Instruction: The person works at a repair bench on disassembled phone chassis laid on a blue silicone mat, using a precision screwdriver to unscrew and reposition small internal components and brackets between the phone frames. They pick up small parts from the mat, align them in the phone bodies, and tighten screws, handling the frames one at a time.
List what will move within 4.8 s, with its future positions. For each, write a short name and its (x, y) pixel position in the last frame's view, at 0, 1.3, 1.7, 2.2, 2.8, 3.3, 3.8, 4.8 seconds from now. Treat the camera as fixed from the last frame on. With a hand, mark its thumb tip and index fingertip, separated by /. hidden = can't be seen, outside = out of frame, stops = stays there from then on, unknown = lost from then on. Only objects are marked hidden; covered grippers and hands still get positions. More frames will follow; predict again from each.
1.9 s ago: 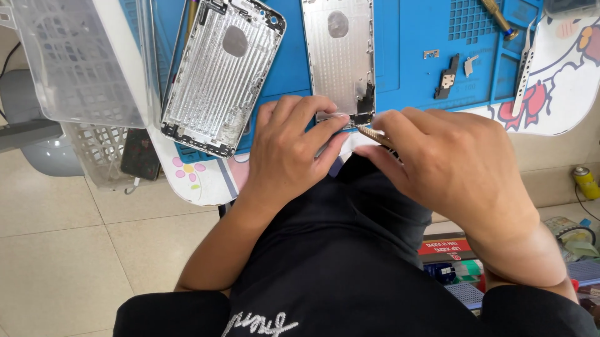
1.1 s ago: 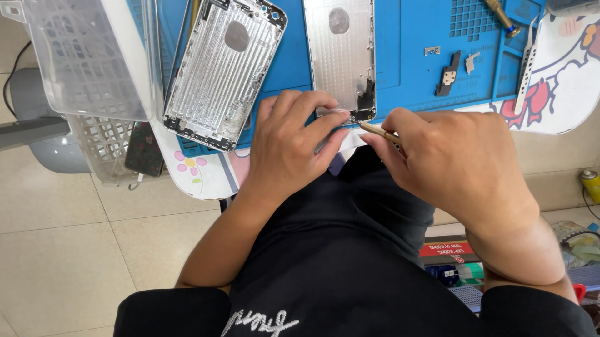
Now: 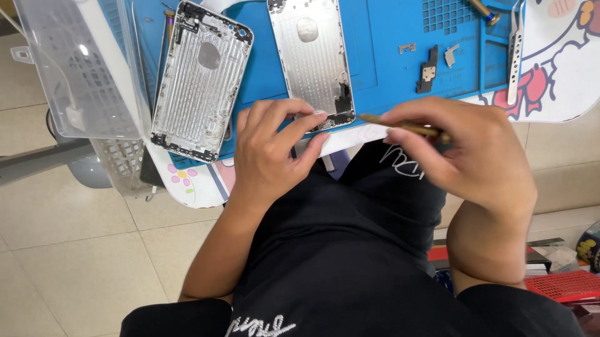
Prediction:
gold precision screwdriver: (408, 127) (479, 80) (468, 93) (449, 95) (426, 119) (372, 120) (374, 116) (381, 117)
left hand: (325, 136)/(322, 117) (316, 131)/(313, 112) (315, 130)/(312, 111) (316, 128)/(313, 110) (325, 137)/(317, 116) (329, 139)/(315, 123) (327, 134)/(318, 129) (325, 139)/(317, 136)
right hand: (395, 130)/(393, 117) (477, 108)/(483, 83) (473, 109)/(463, 91) (453, 99)/(442, 90) (438, 123)/(424, 112) (389, 124)/(371, 114) (387, 117)/(368, 113) (403, 113)/(380, 109)

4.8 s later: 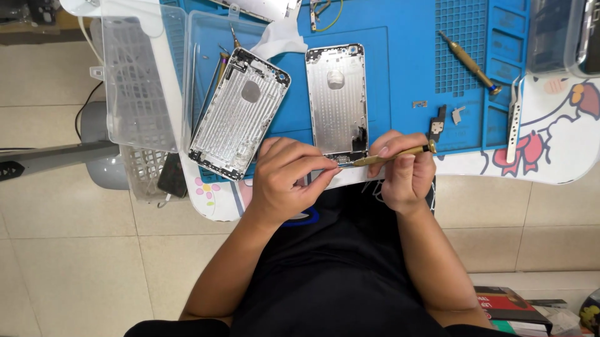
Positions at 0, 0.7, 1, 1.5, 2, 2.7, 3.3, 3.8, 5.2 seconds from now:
gold precision screwdriver: (387, 156) (388, 155) (388, 154) (385, 153) (387, 153) (385, 153) (385, 154) (384, 153) (383, 140)
left hand: (336, 170)/(330, 166) (334, 167)/(330, 164) (336, 166)/(330, 162) (335, 164)/(330, 161) (334, 164)/(328, 161) (338, 165)/(329, 159) (334, 164)/(329, 159) (335, 165)/(329, 159) (352, 154)/(349, 131)
right hand: (406, 156)/(387, 150) (410, 156)/(389, 147) (411, 157)/(390, 146) (402, 157)/(385, 147) (405, 156)/(387, 145) (401, 155)/(384, 147) (400, 157)/(383, 147) (399, 155)/(381, 148) (391, 145)/(374, 139)

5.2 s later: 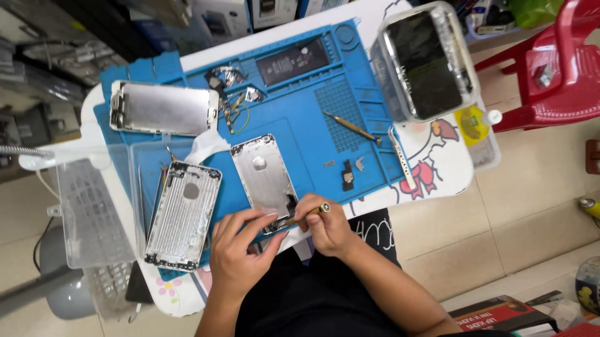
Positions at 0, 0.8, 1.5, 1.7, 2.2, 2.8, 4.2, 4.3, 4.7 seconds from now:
gold precision screwdriver: (304, 216) (301, 214) (302, 217) (300, 220) (302, 222) (307, 230) (282, 236) (280, 238) (288, 229)
left hand: (284, 234)/(273, 217) (284, 235)/(275, 218) (286, 236)/(279, 218) (284, 237)/(277, 217) (286, 239)/(276, 223) (278, 246)/(263, 215) (273, 238)/(262, 213) stops
right hand: (309, 218)/(299, 217) (304, 213)/(296, 215) (305, 213)/(297, 216) (305, 214)/(299, 217) (309, 218)/(300, 220) (313, 236)/(307, 227) (275, 240)/(278, 232) (274, 242)/(273, 234) (292, 237)/(296, 228)

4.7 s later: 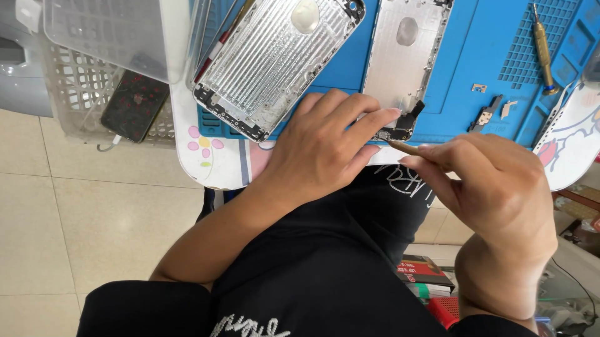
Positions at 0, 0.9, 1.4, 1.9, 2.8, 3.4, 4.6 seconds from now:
gold precision screwdriver: (417, 153) (419, 166) (409, 167) (488, 221) (497, 181) (527, 116) (517, 106)
right hand: (413, 164)/(436, 158) (408, 169)/(418, 159) (411, 181)/(413, 165) (489, 215)/(485, 206) (479, 160)/(480, 153) (501, 109)/(512, 95) (497, 103)/(510, 101)

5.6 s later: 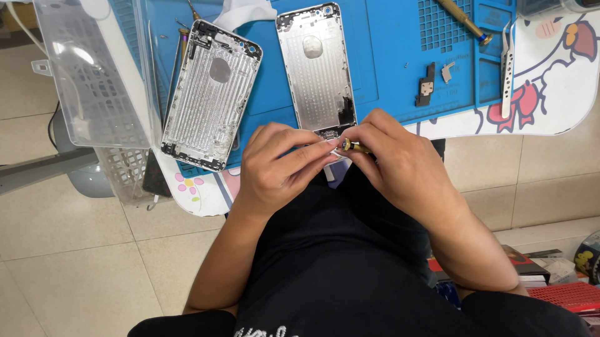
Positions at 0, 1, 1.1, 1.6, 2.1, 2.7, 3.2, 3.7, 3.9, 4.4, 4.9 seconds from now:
gold precision screwdriver: (359, 147) (366, 145) (366, 143) (364, 142) (370, 132) (361, 126) (361, 138) (357, 155) (361, 157) stops
small flat metal bracket: (336, 150) (336, 152) (336, 153) (337, 152) (340, 143) (332, 135) stops
left hand: (338, 159)/(333, 143) (334, 151)/(327, 146) (334, 153)/(328, 147) (337, 153)/(333, 139) (337, 160)/(333, 144) (311, 151)/(323, 137) (315, 148)/(326, 136) stops
right hand: (348, 153)/(347, 138) (341, 153)/(341, 146) (342, 156)/(341, 150) (340, 157)/(346, 152) (346, 145)/(349, 141) (339, 135)/(345, 130) (341, 142)/(350, 133) (342, 146)/(338, 132) stops

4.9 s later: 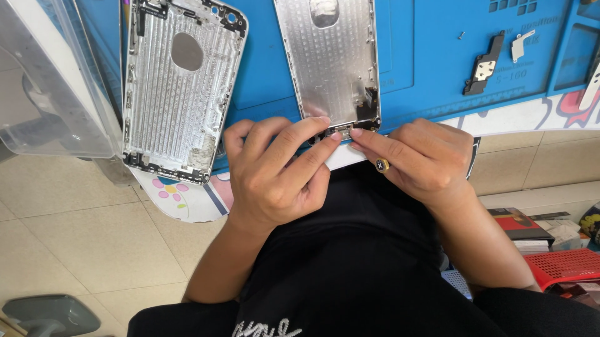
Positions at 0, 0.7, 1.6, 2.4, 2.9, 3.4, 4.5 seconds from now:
gold precision screwdriver: (383, 166) (385, 168) (390, 169) (464, 103) outside (529, 145) (505, 111)
left hand: (319, 146)/(336, 132) (315, 150)/(334, 134) (314, 149)/(331, 125) (316, 153)/(329, 127) (317, 160)/(329, 138) (316, 162)/(329, 140) (313, 156)/(323, 132)
right hand: (354, 145)/(357, 129) (353, 146)/(357, 130) (351, 146)/(363, 122) (431, 94)/(454, 53) outside/(537, 140) (528, 154)/(518, 117) (485, 115)/(503, 87)

